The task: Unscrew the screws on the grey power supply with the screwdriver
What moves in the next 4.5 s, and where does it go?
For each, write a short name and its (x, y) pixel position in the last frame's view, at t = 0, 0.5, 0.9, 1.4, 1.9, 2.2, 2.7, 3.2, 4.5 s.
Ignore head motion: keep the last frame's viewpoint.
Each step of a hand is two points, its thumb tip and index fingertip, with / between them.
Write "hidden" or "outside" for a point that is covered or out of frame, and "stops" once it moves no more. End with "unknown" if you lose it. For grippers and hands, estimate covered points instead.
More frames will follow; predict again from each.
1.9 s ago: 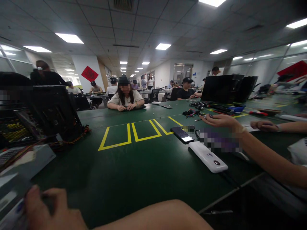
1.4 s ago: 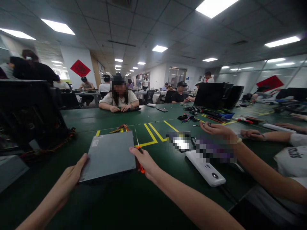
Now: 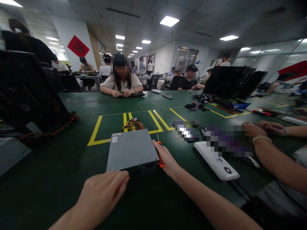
grey power supply with plain top: (133, 153) (134, 149) (133, 153) (132, 161) (130, 159) (128, 157) (122, 159) stops
orange and black screwdriver: (160, 147) (159, 143) (160, 144) (177, 175) (166, 172) (160, 160) (154, 156) (153, 157) outside
left hand: (125, 180)/(126, 178) (155, 181)/(155, 179) (156, 182)/(157, 180) (123, 195)/(127, 189) (113, 181)/(117, 179) (100, 176)/(103, 170) (90, 175)/(96, 167) (121, 170)/(125, 160) (125, 184)/(126, 164)
right hand: (153, 141)/(150, 147) (152, 140)/(150, 146) (155, 141)/(153, 145) (174, 177)/(170, 165) (161, 171)/(159, 163) (156, 161)/(155, 155) (150, 160)/(150, 152) (149, 154)/(148, 152) outside/(140, 226)

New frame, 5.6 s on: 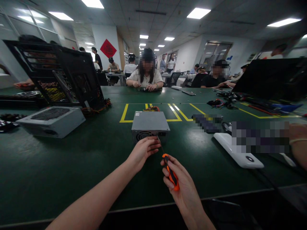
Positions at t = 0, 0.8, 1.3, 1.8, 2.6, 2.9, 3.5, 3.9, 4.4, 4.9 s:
orange and black screwdriver: (166, 162) (164, 162) (162, 163) stops
left hand: (155, 140)/(157, 138) (147, 132)/(149, 127) (148, 134)/(148, 130) (151, 135)/(154, 130) stops
right hand: (168, 160)/(166, 157) (165, 159)/(163, 158) (164, 161)/(158, 160) (162, 159)/(158, 161) stops

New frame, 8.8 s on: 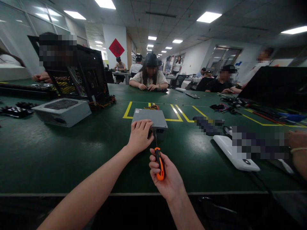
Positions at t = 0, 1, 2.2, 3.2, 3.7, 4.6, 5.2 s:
orange and black screwdriver: (158, 153) (158, 153) (158, 154) (160, 153) (161, 149) stops
left hand: (151, 133)/(154, 125) (152, 133)/(154, 125) (152, 133)/(154, 125) (156, 134)/(157, 135) (153, 134)/(158, 123) stops
right hand: (158, 153)/(153, 151) (159, 153)/(154, 153) (159, 156)/(157, 156) (165, 164)/(165, 148) (159, 171)/(158, 165) (162, 171)/(158, 164) (164, 163)/(159, 161)

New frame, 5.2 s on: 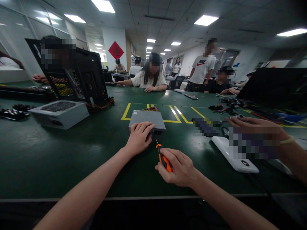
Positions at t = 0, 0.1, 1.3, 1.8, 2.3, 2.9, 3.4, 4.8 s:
right hand: (161, 166)/(156, 164) (161, 168)/(156, 164) (160, 168)/(154, 163) (162, 165)/(157, 159) (161, 163)/(157, 159) (162, 164)/(154, 159) (162, 162)/(157, 156) (161, 164)/(154, 159)

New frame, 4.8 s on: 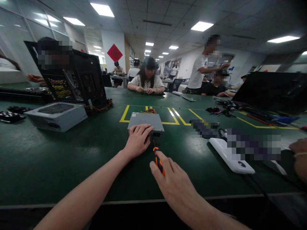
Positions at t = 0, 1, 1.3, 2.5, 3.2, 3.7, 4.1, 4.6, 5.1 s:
right hand: (160, 166)/(153, 161) (156, 160)/(154, 156) (156, 163)/(152, 161) (156, 171)/(151, 161) (148, 177)/(149, 163) (150, 170)/(150, 163) (155, 164)/(152, 161) (156, 162)/(153, 160) (158, 160)/(156, 157)

